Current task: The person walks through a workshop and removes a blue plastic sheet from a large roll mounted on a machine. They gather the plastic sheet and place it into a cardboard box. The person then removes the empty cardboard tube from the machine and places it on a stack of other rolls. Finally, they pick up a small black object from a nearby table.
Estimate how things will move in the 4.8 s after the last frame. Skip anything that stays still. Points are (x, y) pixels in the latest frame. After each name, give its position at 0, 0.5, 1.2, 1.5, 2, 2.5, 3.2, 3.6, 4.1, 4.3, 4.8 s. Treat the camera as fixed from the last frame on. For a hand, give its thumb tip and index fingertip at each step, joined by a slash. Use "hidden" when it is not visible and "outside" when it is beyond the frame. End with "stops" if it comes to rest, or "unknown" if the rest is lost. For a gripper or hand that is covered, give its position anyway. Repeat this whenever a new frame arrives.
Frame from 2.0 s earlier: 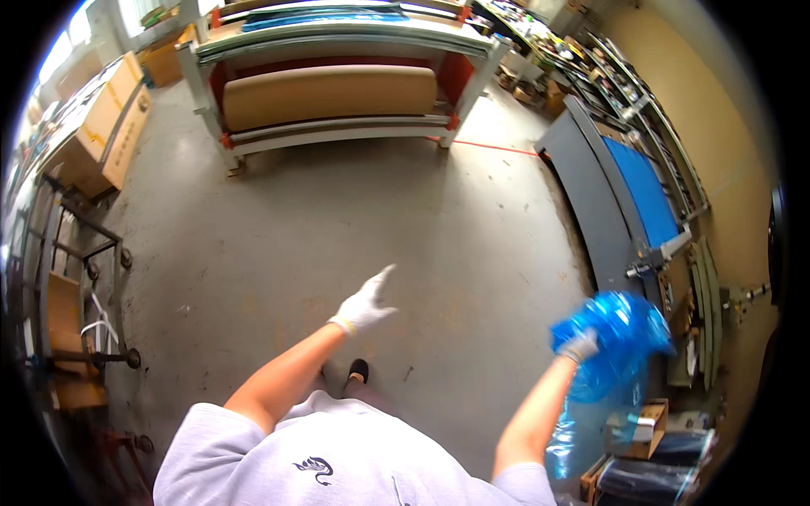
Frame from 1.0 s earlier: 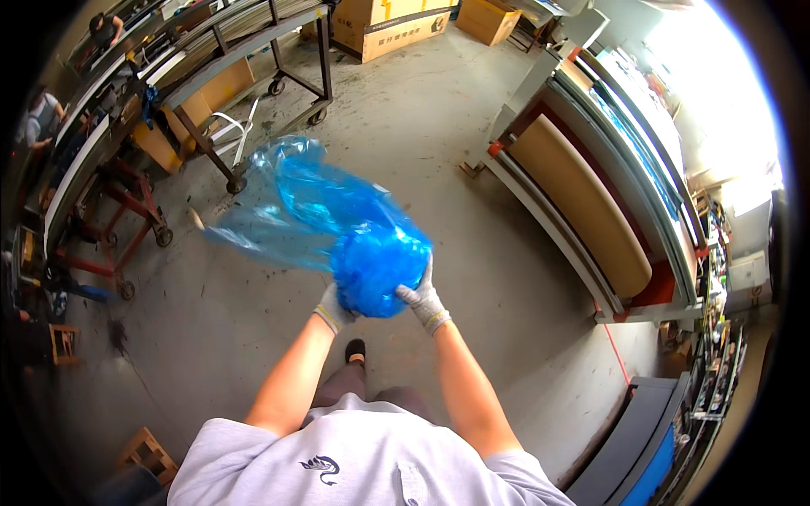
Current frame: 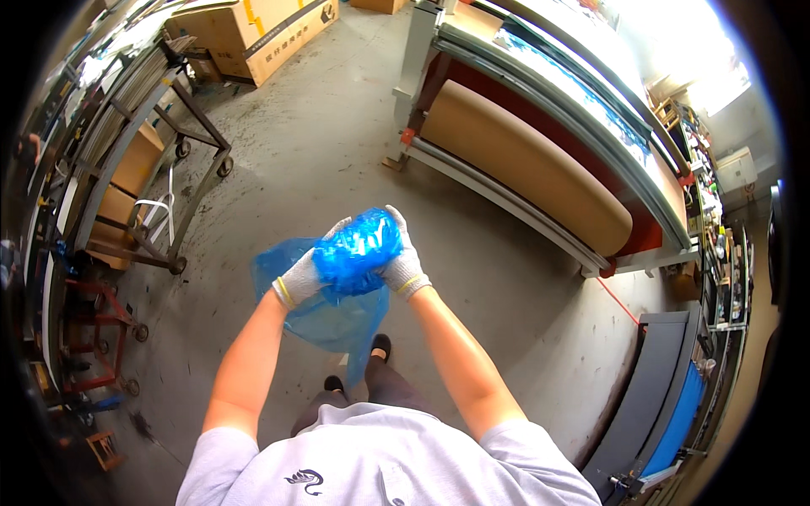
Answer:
blue plastic sheet: (356, 256) (256, 120) (268, 107) (307, 32) outside outside outside outside outside hidden hidden
left hand: (352, 268)/(347, 220) (248, 126)/(239, 123) (271, 95)/(281, 93) (276, 33)/(289, 44) outside outside outside outside outside outside outside
right hand: (354, 242)/(367, 212) (360, 220)/(392, 206) (269, 75)/(278, 78) (317, 12)/(309, 14) outside outside outside outside outside outside outside

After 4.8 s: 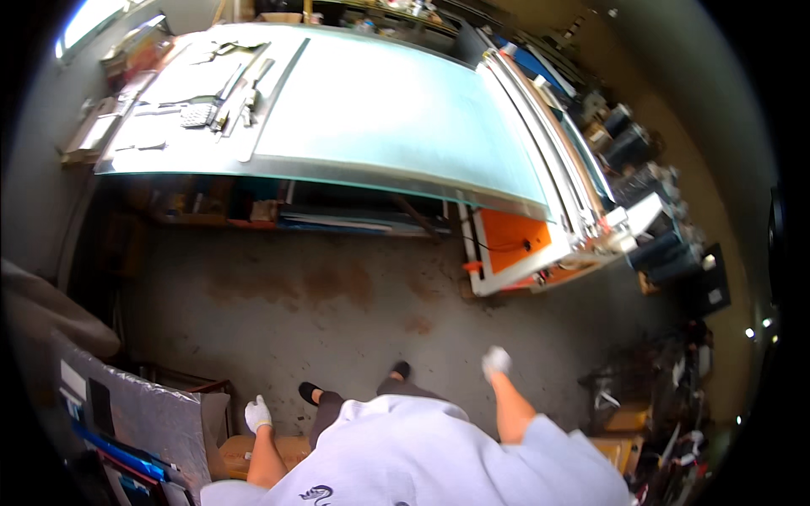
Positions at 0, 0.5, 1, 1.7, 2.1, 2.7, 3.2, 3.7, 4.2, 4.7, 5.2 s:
large brown cardboard tube: (589, 213) (589, 213) (589, 213) (589, 213) (589, 213) (570, 195) (605, 202) (626, 220) (652, 234) (668, 237) (671, 229)
left hand: (260, 397)/(259, 406) (365, 341)/(346, 346) (456, 296)/(444, 299) (602, 313)/(597, 312) (609, 283)/(605, 282) (565, 261)/(559, 254) (599, 243)/(598, 245) (591, 235)/(593, 236) (616, 233)/(615, 235) (641, 236)/(641, 243) (662, 234)/(661, 232)
right hand: (488, 358)/(489, 356) (508, 379)/(507, 378) (563, 382)/(561, 384) (557, 433)/(554, 434) (627, 360)/(625, 361) (628, 308)/(627, 311) (613, 247)/(604, 253) (639, 246)/(637, 248) (668, 258)/(667, 258) (666, 244)/(667, 247) (665, 235)/(665, 238)

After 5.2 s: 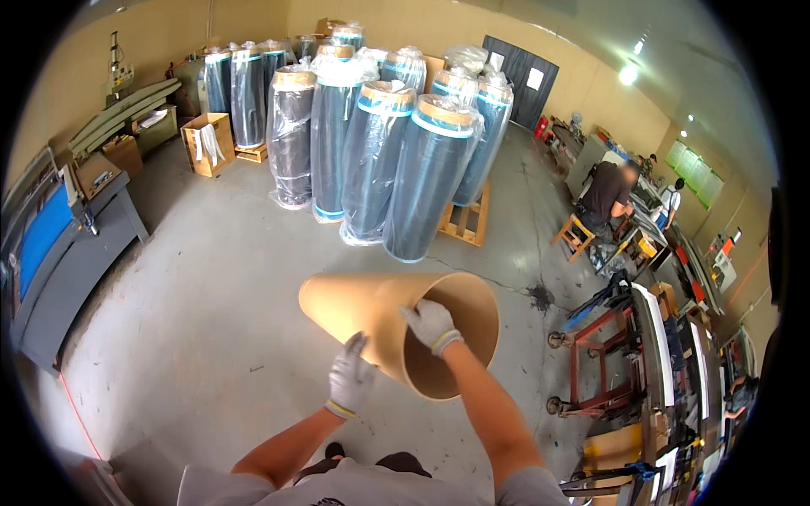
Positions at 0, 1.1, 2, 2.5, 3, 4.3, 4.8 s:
large brown cardboard tube: (395, 326) (391, 158) (373, 157) (377, 173) (369, 190) stops
left hand: (377, 369)/(370, 348) (365, 117)/(365, 115) (298, 346)/(298, 359) (338, 378)/(341, 388) (362, 459)/(374, 466) outside unknown
right hand: (401, 312)/(411, 313) (415, 168)/(422, 151) (372, 117)/(380, 119) (368, 125)/(369, 114) (289, 292)/(288, 288) unknown

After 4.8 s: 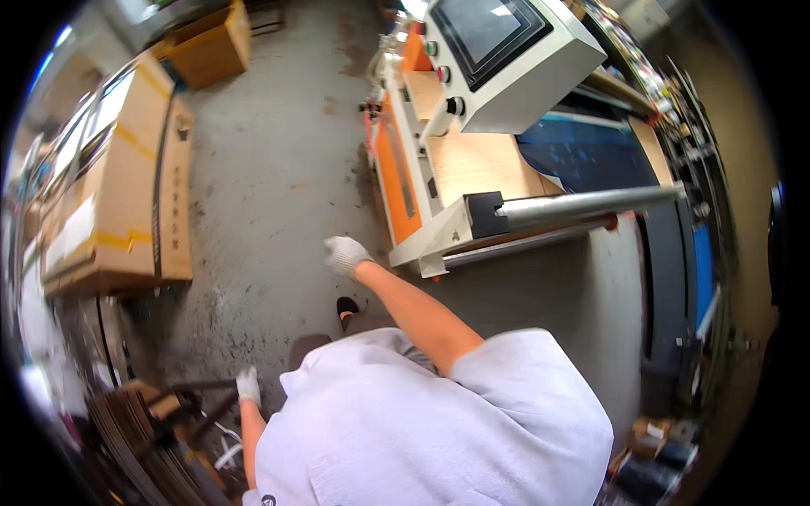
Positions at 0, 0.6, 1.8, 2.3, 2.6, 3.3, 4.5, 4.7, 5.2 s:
clear tape scrap: hidden hidden (343, 235) (404, 231) (437, 227) hidden hidden hidden hidden
left hand: (257, 372)/(251, 368) (203, 175)/(204, 181) (260, 118)/(260, 123) (234, 124)/(231, 128) (245, 125)/(244, 129) (244, 122)/(242, 127) (294, 23)/(286, 27) (281, 13)/(273, 18) (259, 22)/(256, 27)
right hand: (332, 257)/(331, 252) (439, 184)/(462, 185) (358, 245)/(364, 245) (421, 240)/(429, 241) (451, 230)/(457, 233) (468, 229)/(497, 227) (362, 50)/(365, 55) (383, 8)/(386, 10) outside

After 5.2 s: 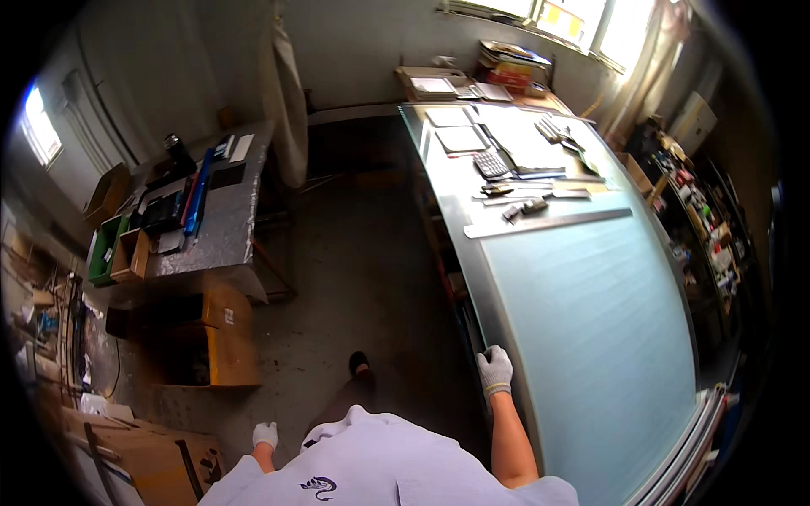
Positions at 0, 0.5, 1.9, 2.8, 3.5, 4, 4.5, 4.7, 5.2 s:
black sheet with blue edge and white back: (242, 147) (242, 147) (255, 138) (243, 133) (243, 149) (242, 132) (252, 110) (280, 89) (393, 88)
stack of small black pieces with blue tabs: (224, 147) (224, 147) (224, 147) (227, 142) (231, 151) (235, 140) (252, 126) (280, 105) (382, 97)
left hand: (276, 421)/(276, 427) (290, 252)/(288, 257) (255, 164)/(250, 165) (224, 148)/(221, 154) (236, 155)/(228, 166) (242, 143)/(238, 151) (260, 131)/(250, 133) (286, 114)/(271, 110) (384, 105)/(384, 108)
right hand: (483, 355)/(491, 358) (456, 271)/(464, 273) (264, 150)/(269, 154) (247, 139)/(247, 144) (247, 156)/(248, 161) (248, 142)/(246, 145) (263, 125)/(258, 125) (289, 105)/(285, 107) (392, 104)/(390, 106)

